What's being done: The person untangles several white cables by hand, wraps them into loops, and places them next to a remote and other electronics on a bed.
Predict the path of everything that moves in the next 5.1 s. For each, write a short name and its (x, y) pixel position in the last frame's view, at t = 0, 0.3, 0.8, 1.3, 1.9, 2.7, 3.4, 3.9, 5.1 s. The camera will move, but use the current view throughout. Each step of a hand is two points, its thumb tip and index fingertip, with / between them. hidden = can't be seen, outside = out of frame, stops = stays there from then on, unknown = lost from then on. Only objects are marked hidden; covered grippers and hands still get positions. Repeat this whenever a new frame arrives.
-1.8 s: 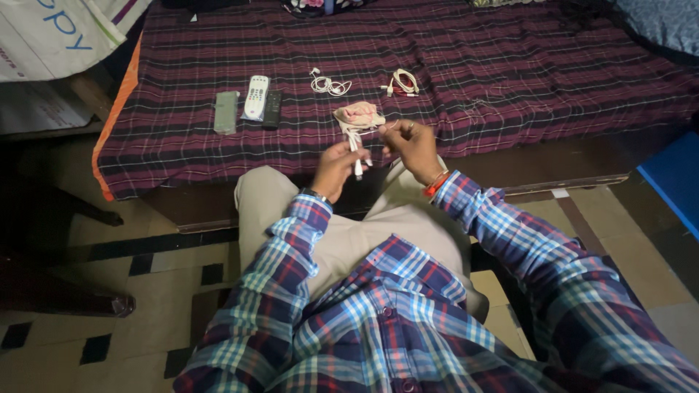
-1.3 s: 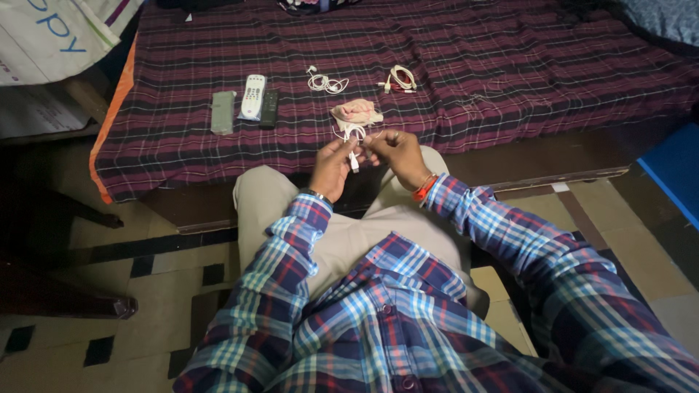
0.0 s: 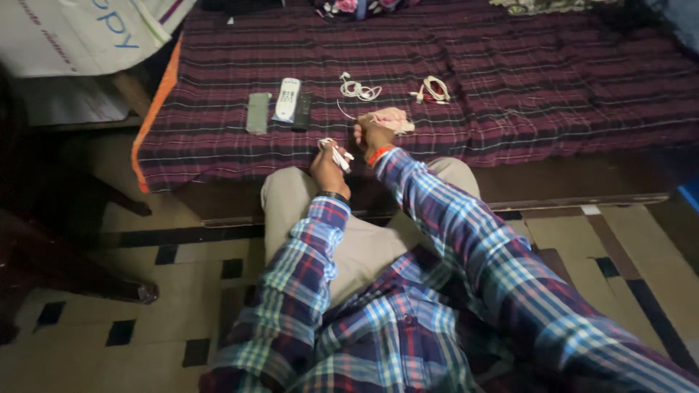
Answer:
white USB cable: (337, 155) (337, 155) (349, 152) (351, 149) (381, 180) (360, 144) (404, 184) (414, 161) (429, 162)
pale pink cloth: (391, 119) (391, 119) (374, 118) (391, 106) (428, 140) (448, 126) (488, 146) (493, 156) (495, 156)
left hand: (328, 143)/(335, 142) (327, 145)/(338, 142) (336, 141)/(346, 144) (334, 140)/(347, 140) (361, 147)/(365, 140) (342, 68)/(386, 61) (419, 131)/(422, 112) (416, 145)/(419, 119) (425, 170)/(430, 150)
right hand: (359, 116)/(360, 118) (351, 132)/(346, 138) (375, 144)/(381, 100) (398, 116)/(400, 115) (426, 120)/(418, 122) (429, 119)/(431, 102) (451, 151)/(470, 134) (452, 157)/(475, 145) (452, 165)/(457, 142)

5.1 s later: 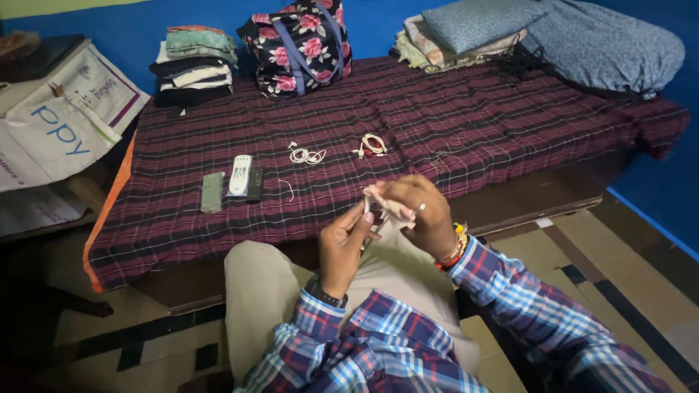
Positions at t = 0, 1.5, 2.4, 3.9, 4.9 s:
white USB cable: (367, 212) (365, 229) (350, 200) (357, 201) (348, 204)
pale pink cloth: (391, 205) (391, 208) (381, 211) (378, 200) (376, 212)
left hand: (367, 218)/(369, 200) (361, 212)/(372, 218) (349, 203)/(353, 193) (355, 206)/(358, 201) (343, 201)/(348, 203)
right hand: (384, 212)/(381, 193) (387, 210)/(379, 192) (368, 213)/(374, 196) (392, 186)/(391, 171) (381, 201)/(365, 204)

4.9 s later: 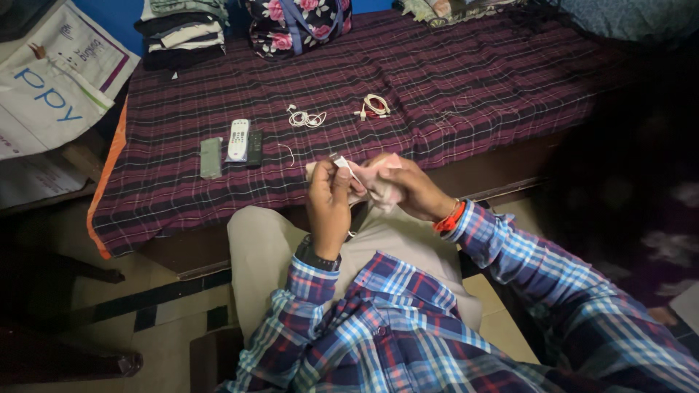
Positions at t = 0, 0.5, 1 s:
pale pink cloth: (379, 180) (375, 205) (360, 211)
left hand: (345, 169)/(350, 171) (359, 175)/(354, 168) (330, 166)/(338, 159)
right hand: (385, 168)/(368, 171) (367, 186)/(357, 177) (364, 188)/(355, 184)

